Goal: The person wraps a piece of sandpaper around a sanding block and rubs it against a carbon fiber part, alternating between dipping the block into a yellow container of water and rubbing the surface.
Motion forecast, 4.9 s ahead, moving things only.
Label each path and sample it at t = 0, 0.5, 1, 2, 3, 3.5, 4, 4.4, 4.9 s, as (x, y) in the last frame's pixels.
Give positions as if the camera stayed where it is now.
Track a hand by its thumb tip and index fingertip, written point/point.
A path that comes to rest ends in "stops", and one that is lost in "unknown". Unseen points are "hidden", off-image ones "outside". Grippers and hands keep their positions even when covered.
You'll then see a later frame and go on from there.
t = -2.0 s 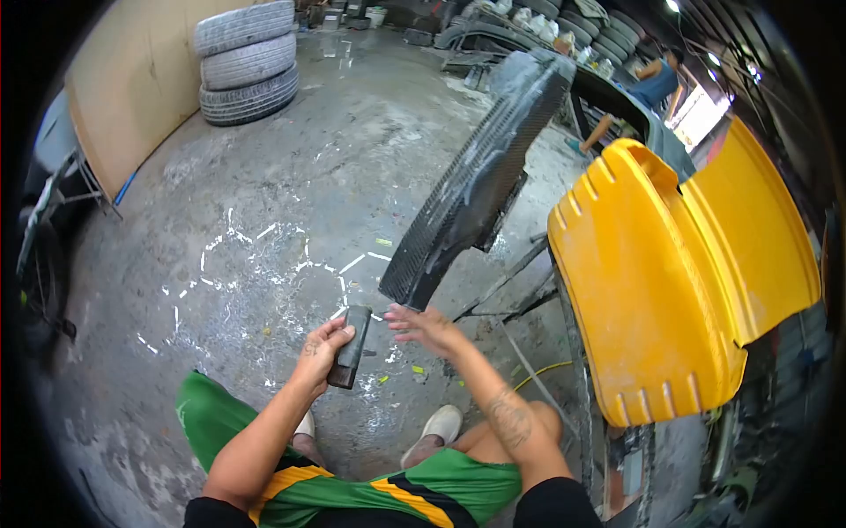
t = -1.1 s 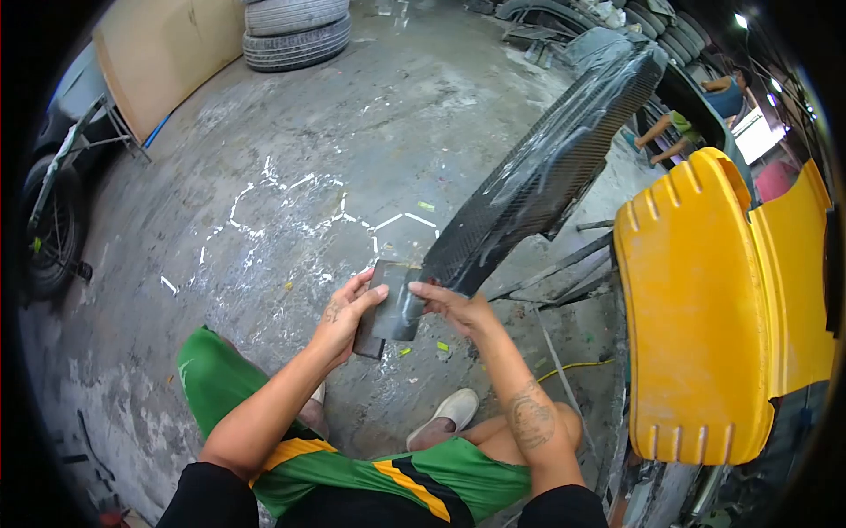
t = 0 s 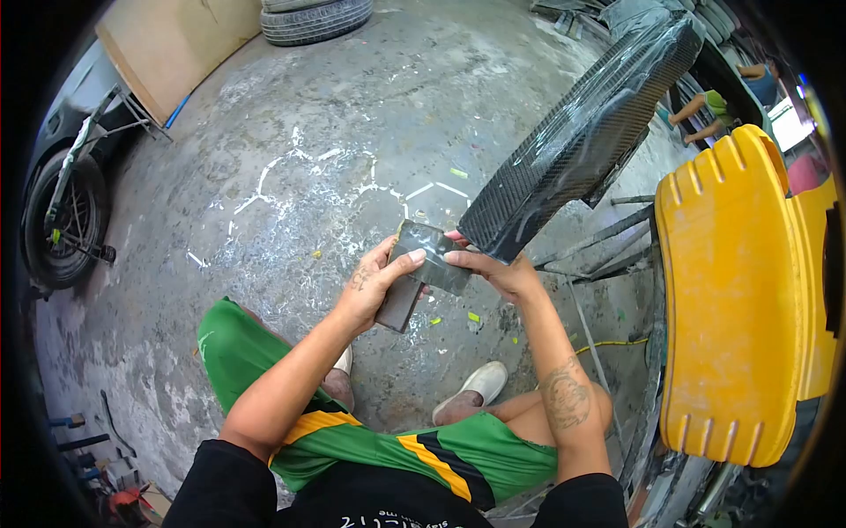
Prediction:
dark brown sanding block: (403, 290) (412, 289) (405, 287) (411, 288) (414, 312) (414, 318) (424, 325) (418, 323) (411, 316)
gray sandpaper sheet: (432, 257) (426, 219) (408, 242) (442, 290) (430, 283) (428, 288) (428, 297) (430, 293) (433, 286)
left hand: (419, 251)/(420, 234) (417, 253)/(418, 248) (410, 246)/(416, 260) (405, 243)/(416, 227) (424, 257)/(424, 233) (419, 261)/(427, 242) (419, 275)/(417, 249) (421, 268)/(422, 248) (420, 259)/(430, 250)
right hand: (447, 254)/(454, 235) (450, 249)/(456, 237) (449, 247)/(441, 237) (445, 248)/(446, 241) (444, 236)/(449, 243) (449, 242)/(447, 246) (446, 255)/(449, 237) (440, 247)/(440, 242) (445, 259)/(446, 238)

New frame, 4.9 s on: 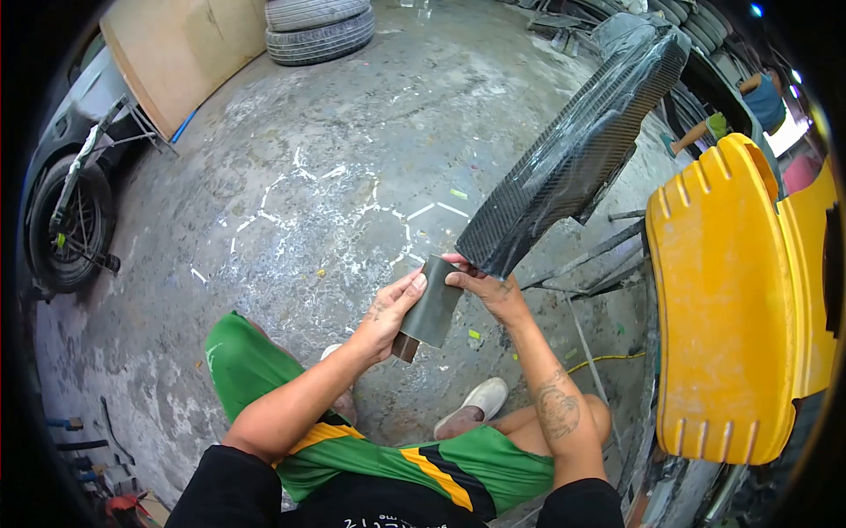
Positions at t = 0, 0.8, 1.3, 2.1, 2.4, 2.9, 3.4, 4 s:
dark brown sanding block: (412, 331) (429, 348) (417, 310) (410, 289) (416, 258) (593, 184) (616, 179) (600, 191)
gray sandpaper sheet: (434, 302) (436, 325) (424, 297) hidden hidden hidden hidden hidden
left hand: (421, 277)/(431, 268) (419, 299)/(452, 302) (420, 274)/(431, 269) (418, 280)/(412, 245) (427, 249)/(415, 200) (576, 193)/(618, 139) (606, 180)/(653, 144) (588, 195)/(640, 155)
right hand: (445, 277)/(445, 257) (440, 305)/(450, 265) (446, 279)/(446, 266) (543, 212)/(532, 215) (641, 152)/(598, 139) (636, 121)/(616, 114) (643, 120)/(620, 114) (631, 109)/(605, 107)

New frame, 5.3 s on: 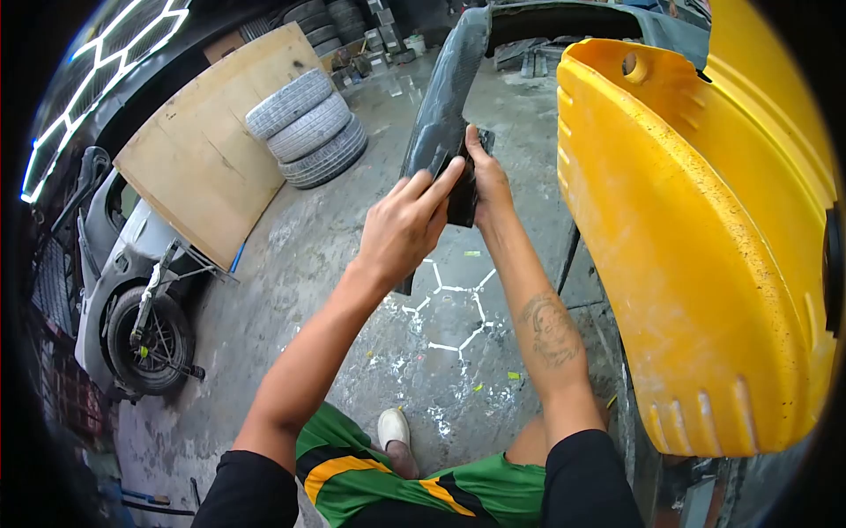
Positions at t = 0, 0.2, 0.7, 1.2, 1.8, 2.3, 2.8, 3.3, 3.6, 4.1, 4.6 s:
dark brown sanding block: (447, 189) (432, 209) (431, 215) (419, 178) (430, 168) (428, 191) (430, 214) (429, 211) (424, 216) (425, 200) (436, 177)
left hand: (440, 202)/(460, 159) (428, 222)/(444, 178) (430, 228)/(441, 183) (417, 201)/(423, 153) (425, 194)/(433, 144) (426, 202)/(440, 153) (423, 225)/(442, 183) (424, 224)/(443, 180) (416, 235)/(432, 192) (424, 218)/(439, 172) (427, 209)/(445, 163)

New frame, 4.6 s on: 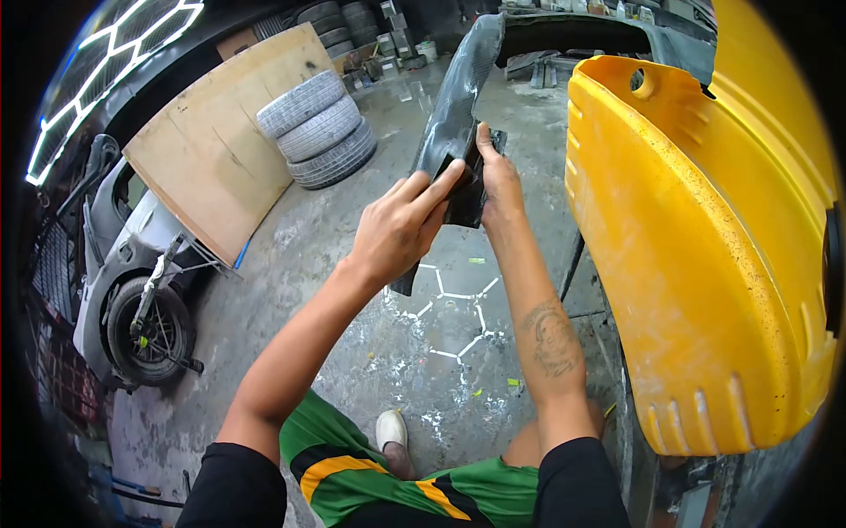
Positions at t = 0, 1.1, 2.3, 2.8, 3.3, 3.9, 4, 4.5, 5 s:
dark brown sanding block: (451, 181) (440, 181) (523, 5) (452, 174) (438, 216) (439, 220) (445, 176) (439, 209) (433, 226)
left hand: (440, 212)/(460, 168) (434, 197)/(444, 150) (530, 25)/outside (451, 192)/(465, 139) (436, 229)/(450, 180) (438, 233)/(449, 184) (442, 193)/(451, 138) (437, 224)/(448, 175) (436, 239)/(445, 187)

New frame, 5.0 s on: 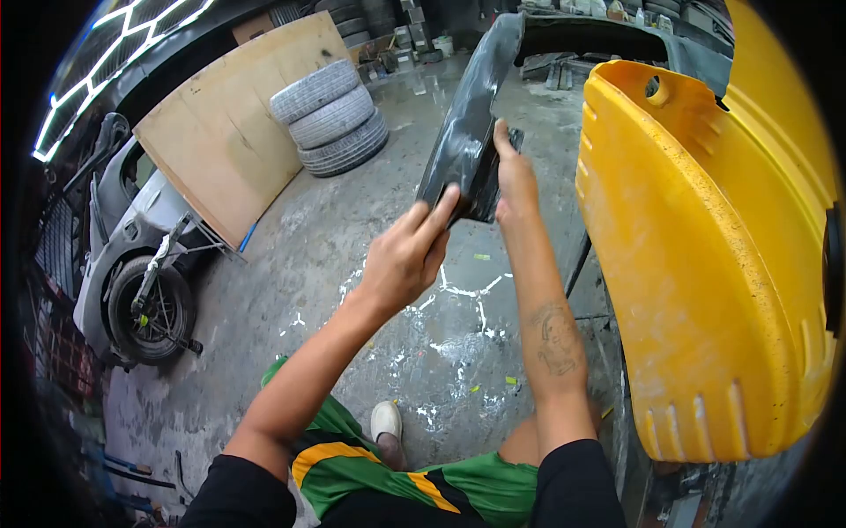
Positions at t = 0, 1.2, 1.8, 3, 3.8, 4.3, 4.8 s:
dark brown sanding block: (444, 218) (449, 214) (452, 196) (457, 173) (436, 213) (438, 199) (445, 151)
left hand: (445, 231)/(458, 180) (446, 224)/(462, 178) (450, 210)/(464, 160) (447, 189)/(470, 144) (433, 229)/(446, 183) (437, 216)/(441, 164) (444, 163)/(451, 111)

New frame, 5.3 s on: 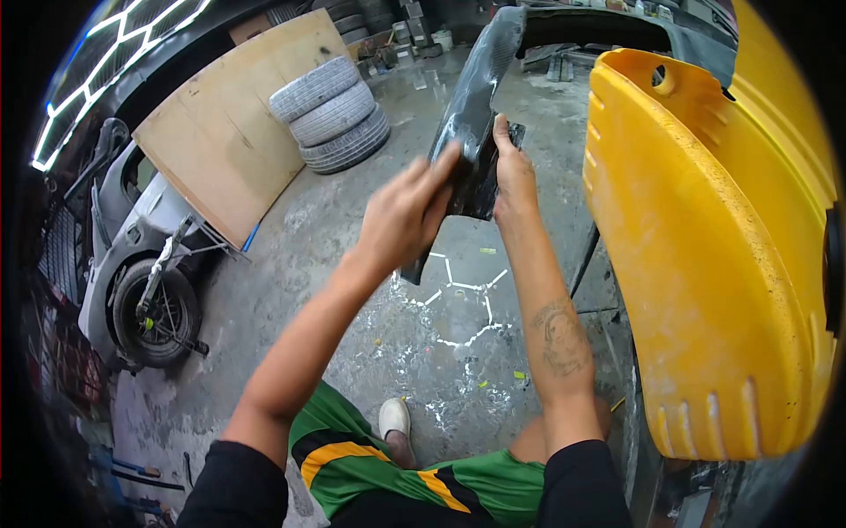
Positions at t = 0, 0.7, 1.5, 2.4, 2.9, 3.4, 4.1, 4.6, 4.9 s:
dark brown sanding block: (448, 177) (451, 155) (460, 159) (706, 207) (503, 69) (484, 145) (477, 155) (480, 182) (458, 210)
left hand: (446, 189)/(458, 139) (452, 174)/(460, 121) (451, 185)/(461, 135) (717, 251)/(731, 247) (505, 84)/(511, 27) (476, 166)/(494, 118) (464, 173)/(489, 126) (469, 204)/(497, 160) (455, 207)/(475, 161)
right hand: (500, 110)/(479, 129) (500, 108)/(476, 127) (502, 108)/(478, 130) (504, 126)/(497, 119) (506, 114)/(491, 137) (515, 113)/(485, 143) (536, 116)/(483, 118) (549, 120)/(492, 126) (536, 116)/(483, 123)

